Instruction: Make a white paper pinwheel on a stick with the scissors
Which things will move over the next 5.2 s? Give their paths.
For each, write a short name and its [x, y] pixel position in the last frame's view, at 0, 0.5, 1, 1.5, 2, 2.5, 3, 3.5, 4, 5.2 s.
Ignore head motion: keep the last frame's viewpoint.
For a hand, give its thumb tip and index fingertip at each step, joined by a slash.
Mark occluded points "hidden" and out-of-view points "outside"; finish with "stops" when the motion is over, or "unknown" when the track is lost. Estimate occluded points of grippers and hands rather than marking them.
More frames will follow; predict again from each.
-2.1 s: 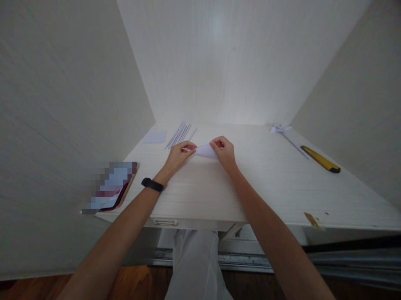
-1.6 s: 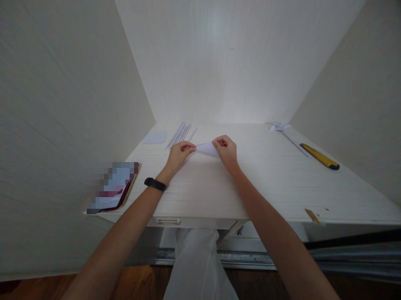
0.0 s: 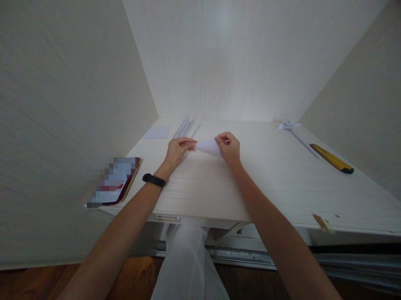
white paper folded into a triangle: [209, 147] [208, 147] [209, 148] [208, 149] [207, 149] [203, 153] [202, 153] [201, 152] [199, 153] [193, 146]
left hand: [196, 145]/[196, 143] [196, 146]/[195, 145] [200, 147]/[198, 145] [201, 148]/[199, 147] [201, 148]/[198, 148] [203, 146]/[201, 146] [202, 145]/[199, 145] [201, 144]/[198, 145] [203, 145]/[200, 145] [192, 137]/[190, 138]
right hand: [217, 137]/[217, 139] [216, 138]/[216, 140] [214, 139]/[214, 141] [213, 139]/[214, 141] [213, 139]/[214, 141] [206, 143]/[208, 145] [203, 144]/[204, 145] stops

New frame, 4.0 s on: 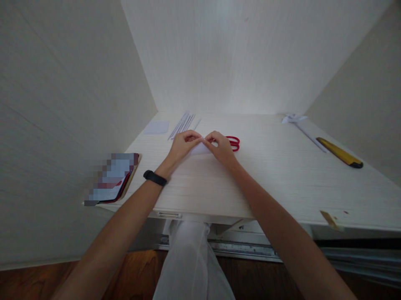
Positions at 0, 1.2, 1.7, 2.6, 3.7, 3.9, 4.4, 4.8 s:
white paper folded into a triangle: [200, 148] [194, 141] [194, 141] [194, 140] [196, 141] [195, 139] [203, 140] [209, 144]
left hand: [205, 139]/[201, 140] [193, 131]/[191, 133] [193, 131]/[190, 132] [190, 130]/[188, 131] [192, 131]/[190, 132] [190, 130]/[189, 131] [197, 134]/[195, 135] [201, 142]/[199, 143]
right hand: [203, 140]/[206, 143] [205, 140]/[206, 142] [205, 140]/[207, 142] [209, 138]/[209, 141] [207, 138]/[208, 141] [204, 140]/[207, 141] [214, 131]/[220, 136] [217, 129]/[221, 133]

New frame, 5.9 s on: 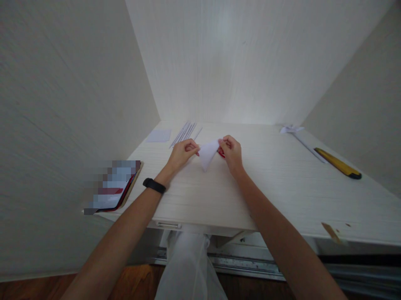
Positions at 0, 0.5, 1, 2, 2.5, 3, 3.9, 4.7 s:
left hand: [201, 149]/[198, 151] [202, 148]/[198, 150] [202, 148]/[199, 150] [201, 147]/[197, 148] [201, 148]/[199, 149] [176, 146]/[155, 133] [202, 141]/[204, 144] [204, 148]/[202, 148]
right hand: [218, 139]/[221, 144] [217, 140]/[218, 145] [215, 143]/[220, 148] [210, 145]/[211, 147] [211, 145]/[211, 147] [214, 145]/[214, 146] [213, 144]/[214, 146] [218, 139]/[224, 147]

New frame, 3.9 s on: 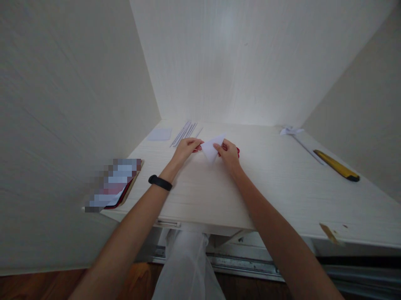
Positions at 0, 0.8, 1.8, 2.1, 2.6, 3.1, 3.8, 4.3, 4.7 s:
left hand: [202, 141]/[204, 144] [204, 148]/[203, 148] [204, 147]/[202, 147] [205, 147]/[202, 148] [206, 148]/[204, 149] [205, 147]/[203, 148] [202, 143]/[200, 144] [202, 142]/[200, 143] [199, 140]/[198, 142]
right hand: [214, 145]/[215, 146] [219, 139]/[225, 147] [221, 138]/[222, 145] [222, 137]/[223, 146] [214, 143]/[217, 144] [224, 136]/[220, 145] [214, 142]/[215, 151] [212, 145]/[215, 153] [210, 145]/[211, 153]

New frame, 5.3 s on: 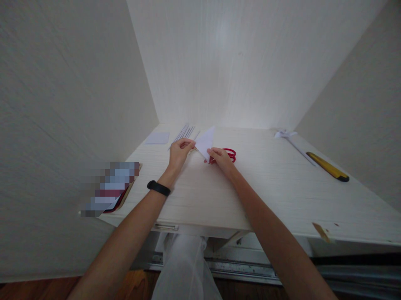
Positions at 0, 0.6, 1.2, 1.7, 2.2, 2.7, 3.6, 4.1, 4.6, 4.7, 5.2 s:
white paper folded into a triangle: [204, 143] [204, 141] [200, 137] [207, 149] [210, 152] [210, 154] [209, 154] [210, 155] [208, 154] stops
left hand: [196, 143]/[195, 144] [195, 142]/[194, 143] [192, 140]/[190, 142] [200, 147]/[198, 148] [201, 148]/[200, 149] [202, 150]/[200, 151] [202, 151]/[200, 152] [202, 152]/[201, 152] [200, 150]/[198, 150] stops
right hand: [206, 149]/[207, 158] [208, 150]/[210, 156] [206, 151]/[208, 155] [210, 147]/[215, 152] [214, 144]/[219, 150] [215, 144]/[220, 151] [221, 141]/[220, 148] [222, 143]/[222, 147] [216, 144]/[219, 148] stops

